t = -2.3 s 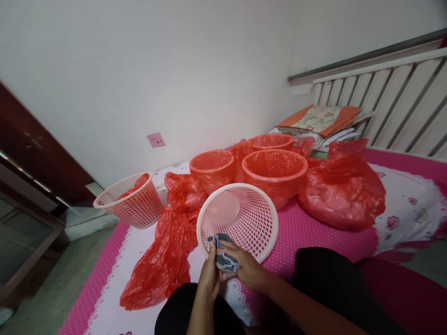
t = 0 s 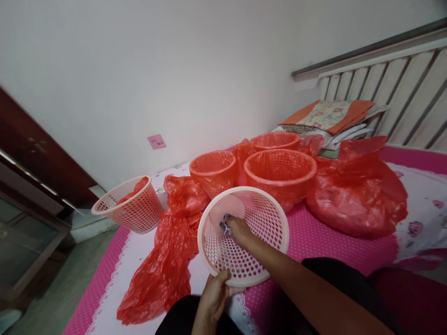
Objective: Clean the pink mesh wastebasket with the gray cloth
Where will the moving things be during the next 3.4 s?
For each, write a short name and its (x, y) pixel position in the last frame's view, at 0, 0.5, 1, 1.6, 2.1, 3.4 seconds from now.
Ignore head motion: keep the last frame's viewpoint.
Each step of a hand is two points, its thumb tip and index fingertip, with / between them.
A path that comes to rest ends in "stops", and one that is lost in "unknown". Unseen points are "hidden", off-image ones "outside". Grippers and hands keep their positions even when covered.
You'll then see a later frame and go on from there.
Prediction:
gray cloth: hidden hidden (225, 239) (230, 258) (231, 268) (238, 270)
left hand: (234, 271)/(234, 265) (234, 271)/(235, 267) (233, 274)/(234, 264) (226, 256)/(234, 259) (216, 251)/(232, 255) (223, 268)/(221, 259)

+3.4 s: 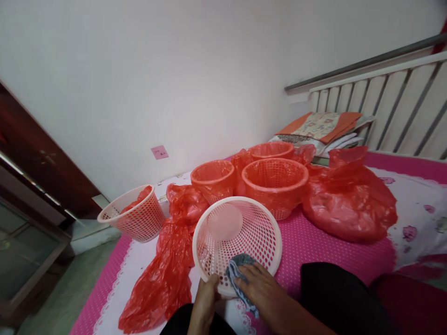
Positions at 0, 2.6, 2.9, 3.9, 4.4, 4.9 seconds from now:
gray cloth: (239, 276) (222, 251) (232, 274) (238, 275) (241, 267) (243, 259)
left hand: (224, 274)/(221, 266) (237, 286)/(235, 277) (240, 282)/(237, 272) (232, 283)/(231, 278) (228, 287)/(231, 282) (237, 297)/(234, 288)
right hand: (241, 288)/(233, 281) (228, 264)/(223, 265) (239, 296)/(225, 281) (245, 286)/(232, 280) unknown

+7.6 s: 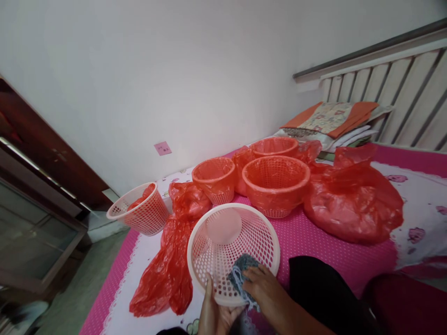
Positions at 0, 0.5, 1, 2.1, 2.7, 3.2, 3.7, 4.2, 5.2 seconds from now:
gray cloth: (242, 276) (246, 275) (232, 280) (241, 256) (227, 241) (230, 241) (233, 249) (236, 260) hidden
left hand: (215, 273)/(229, 273) (212, 273)/(227, 273) (229, 278)/(232, 273) (233, 281)/(234, 275) (235, 287)/(231, 277) (235, 287)/(233, 278) (229, 277)/(237, 277) (228, 277)/(236, 278) (221, 276)/(231, 277)
right hand: (245, 290)/(242, 293) (246, 292)/(237, 287) (235, 295)/(223, 282) (257, 268)/(234, 250) (222, 249)/(222, 241) (221, 257)/(222, 248) (233, 270)/(223, 252) (234, 275)/(226, 264) unknown

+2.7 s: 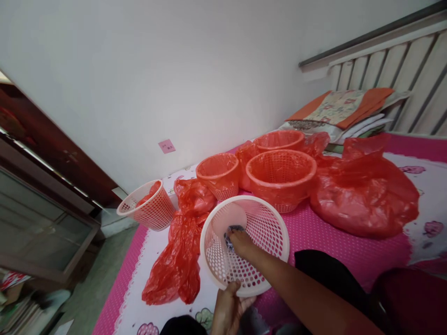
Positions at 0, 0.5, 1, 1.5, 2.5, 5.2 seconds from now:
gray cloth: (233, 235) (235, 236) (239, 243) (241, 254) hidden hidden
left hand: (241, 279)/(236, 270) (241, 279)/(239, 271) (235, 270)/(243, 270) (233, 270)/(242, 270) (227, 268)/(237, 269) (243, 283)/(244, 276)
right hand: (227, 243)/(227, 235) (227, 251)/(228, 242) (239, 263)/(229, 246) (240, 268)/(232, 257) unknown

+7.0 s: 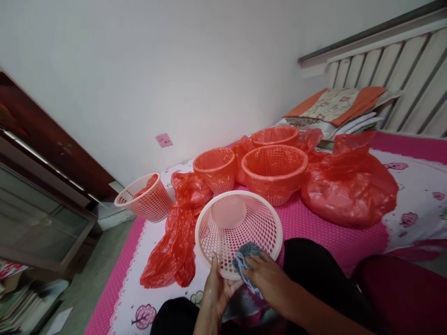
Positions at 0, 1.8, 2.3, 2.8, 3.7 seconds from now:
gray cloth: (247, 262) hidden hidden (229, 257) (239, 271)
left hand: (218, 252)/(230, 253) (237, 271)/(237, 266) (236, 270)/(237, 261) (237, 270)/(237, 259) (229, 264)/(229, 263)

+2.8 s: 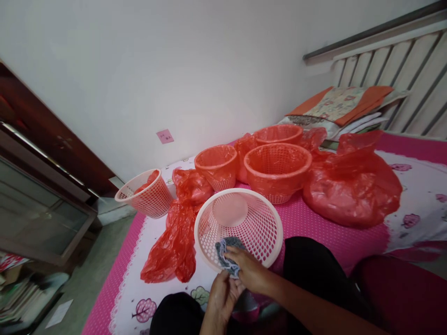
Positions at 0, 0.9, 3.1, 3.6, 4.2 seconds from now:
gray cloth: (229, 254) (239, 268) (234, 230) (237, 248) (240, 276)
left hand: (237, 267)/(238, 256) (229, 260)/(230, 259) (231, 265)/(231, 262) stops
right hand: (240, 274)/(221, 255) (244, 294)/(228, 273) (236, 241)/(229, 236) (247, 265)/(229, 250) (253, 295)/(230, 272)

